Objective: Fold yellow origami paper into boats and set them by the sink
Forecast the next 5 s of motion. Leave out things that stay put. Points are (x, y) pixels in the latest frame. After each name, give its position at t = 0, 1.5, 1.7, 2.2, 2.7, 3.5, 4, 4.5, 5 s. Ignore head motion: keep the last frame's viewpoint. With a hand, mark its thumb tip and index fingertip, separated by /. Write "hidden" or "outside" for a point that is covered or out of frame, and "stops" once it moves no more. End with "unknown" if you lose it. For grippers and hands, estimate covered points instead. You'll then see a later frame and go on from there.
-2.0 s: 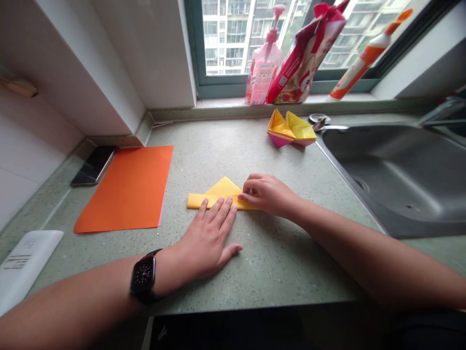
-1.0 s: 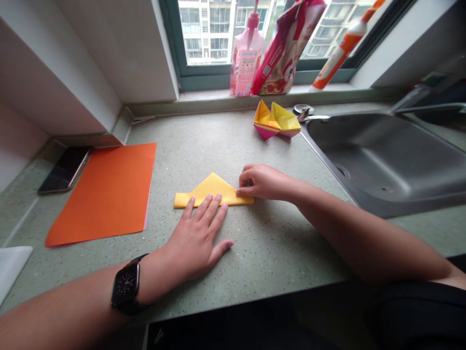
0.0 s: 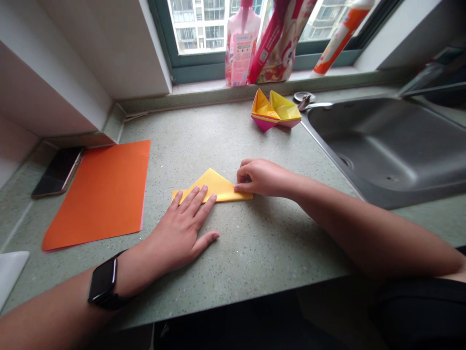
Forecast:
left hand: (217, 232)/(216, 196) (229, 225)/(236, 198) (232, 223)/(239, 197) (218, 203)/(220, 193) (219, 210)/(216, 192) (213, 201)/(210, 204) (223, 198)/(228, 189) (231, 219)/(242, 200) (231, 220)/(242, 200)
right hand: (236, 189)/(241, 190) (236, 188)/(241, 190) (237, 188)/(241, 191) (236, 189)/(240, 190) (245, 215)/(243, 210) (248, 200)/(249, 204) (242, 187)/(237, 189) (247, 185)/(240, 186) (248, 187)/(240, 186)

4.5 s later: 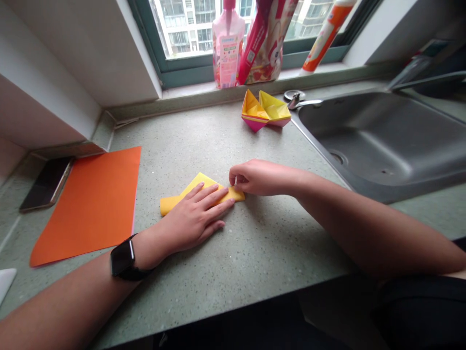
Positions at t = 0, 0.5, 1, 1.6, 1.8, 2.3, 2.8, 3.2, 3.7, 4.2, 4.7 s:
left hand: (224, 224)/(234, 203) (224, 224)/(235, 203) (224, 225)/(235, 201) (223, 222)/(233, 199) (218, 205)/(224, 186) (211, 192)/(205, 195) (212, 193)/(209, 193) (212, 193)/(210, 194) (212, 192)/(210, 194) (210, 192)/(212, 191) (232, 222)/(240, 202)
right hand: (240, 188)/(232, 189) (241, 189)/(233, 189) (239, 198)/(232, 188) stops

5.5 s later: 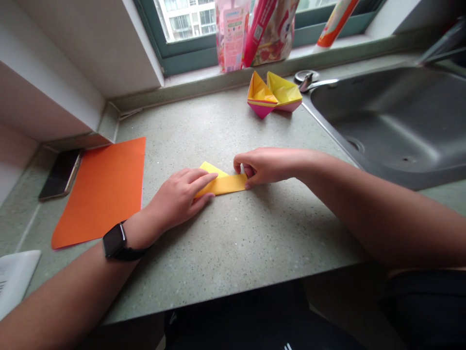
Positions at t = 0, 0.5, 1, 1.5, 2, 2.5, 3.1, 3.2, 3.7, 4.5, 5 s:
yellow folded origami paper: (210, 181) (210, 183) (210, 183) (210, 183) (209, 184) (210, 183) (210, 183) (210, 183) (211, 183) (215, 189) (210, 189)
left hand: (212, 194)/(218, 177) (206, 186)/(210, 181) (206, 186)/(208, 186) (206, 186)/(208, 186) (207, 187)/(208, 187) (206, 186)/(208, 186) (207, 187)/(208, 186) (207, 187)/(209, 186) (206, 187)/(208, 185) (209, 191)/(214, 184) (196, 196)/(204, 189)
right hand: (248, 186)/(238, 177) (248, 186)/(238, 177) (249, 185)/(244, 186) (246, 187)/(243, 186) (237, 190)/(243, 186) (228, 190)/(241, 185) (227, 194)/(239, 185) (224, 194)/(239, 185) (219, 182)/(238, 185) (231, 190)/(232, 191) (227, 196)/(232, 190)

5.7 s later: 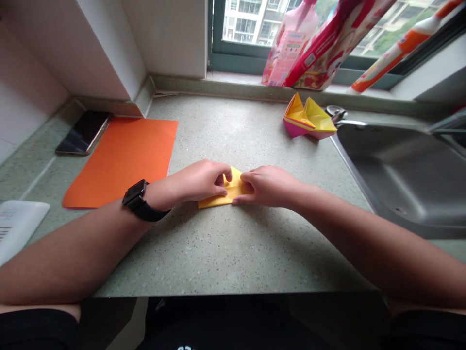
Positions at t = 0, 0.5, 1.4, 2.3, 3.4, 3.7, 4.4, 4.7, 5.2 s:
left hand: (223, 192)/(229, 187) (213, 191)/(219, 190) (215, 191)/(220, 192) (212, 197)/(217, 191) (195, 162)/(204, 158) (214, 210)/(224, 200) (207, 217)/(209, 206) (197, 215)/(201, 209) (219, 203)/(218, 187)
right hand: (232, 201)/(248, 194) (237, 195)/(252, 196) (232, 201)/(239, 200) (218, 202)/(221, 198) (215, 190)/(227, 201) (254, 198)/(243, 194) (268, 204)/(260, 197) (279, 194)/(272, 201) (259, 198)/(251, 191)

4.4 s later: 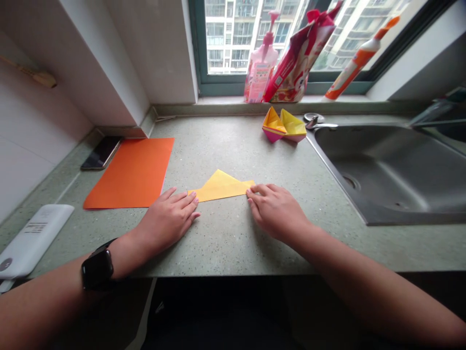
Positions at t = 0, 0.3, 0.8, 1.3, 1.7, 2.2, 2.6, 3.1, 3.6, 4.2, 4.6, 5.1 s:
yellow folded origami paper: (220, 187) (220, 187) (221, 186) (223, 186) (227, 184) (227, 186) (226, 188) (173, 163) (214, 185) (208, 189) stops
left hand: (195, 213)/(199, 205) (187, 211)/(192, 208) (206, 201)/(206, 188) (214, 192)/(211, 194) (210, 194)/(213, 192) (208, 179)/(206, 175) (204, 171)/(198, 181) (195, 173)/(189, 177) (216, 207)/(225, 191) (217, 204)/(222, 204) (218, 203)/(225, 205) (219, 202)/(227, 205)
right hand: (249, 200)/(245, 195) (258, 191)/(257, 199) (243, 196)/(236, 190) (241, 193)/(235, 188) (246, 184)/(240, 184) (253, 181)/(253, 182) (253, 180)/(255, 183) (263, 165)/(262, 164) (239, 208)/(232, 195) (235, 200)/(234, 203) stops

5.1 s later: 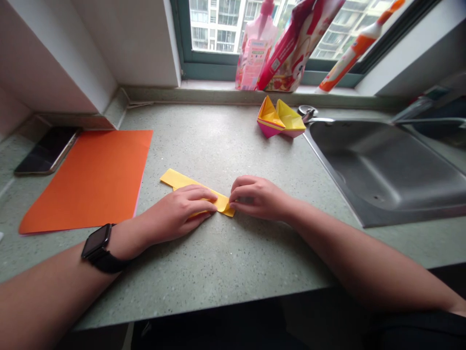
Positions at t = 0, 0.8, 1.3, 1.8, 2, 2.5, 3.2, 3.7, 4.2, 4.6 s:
left hand: (212, 214)/(221, 216) (211, 214)/(227, 212) (213, 215)/(229, 208) (213, 215)/(230, 208) (212, 214)/(230, 209) (213, 216)/(228, 211) (213, 213)/(224, 209) (212, 214)/(223, 214) stops

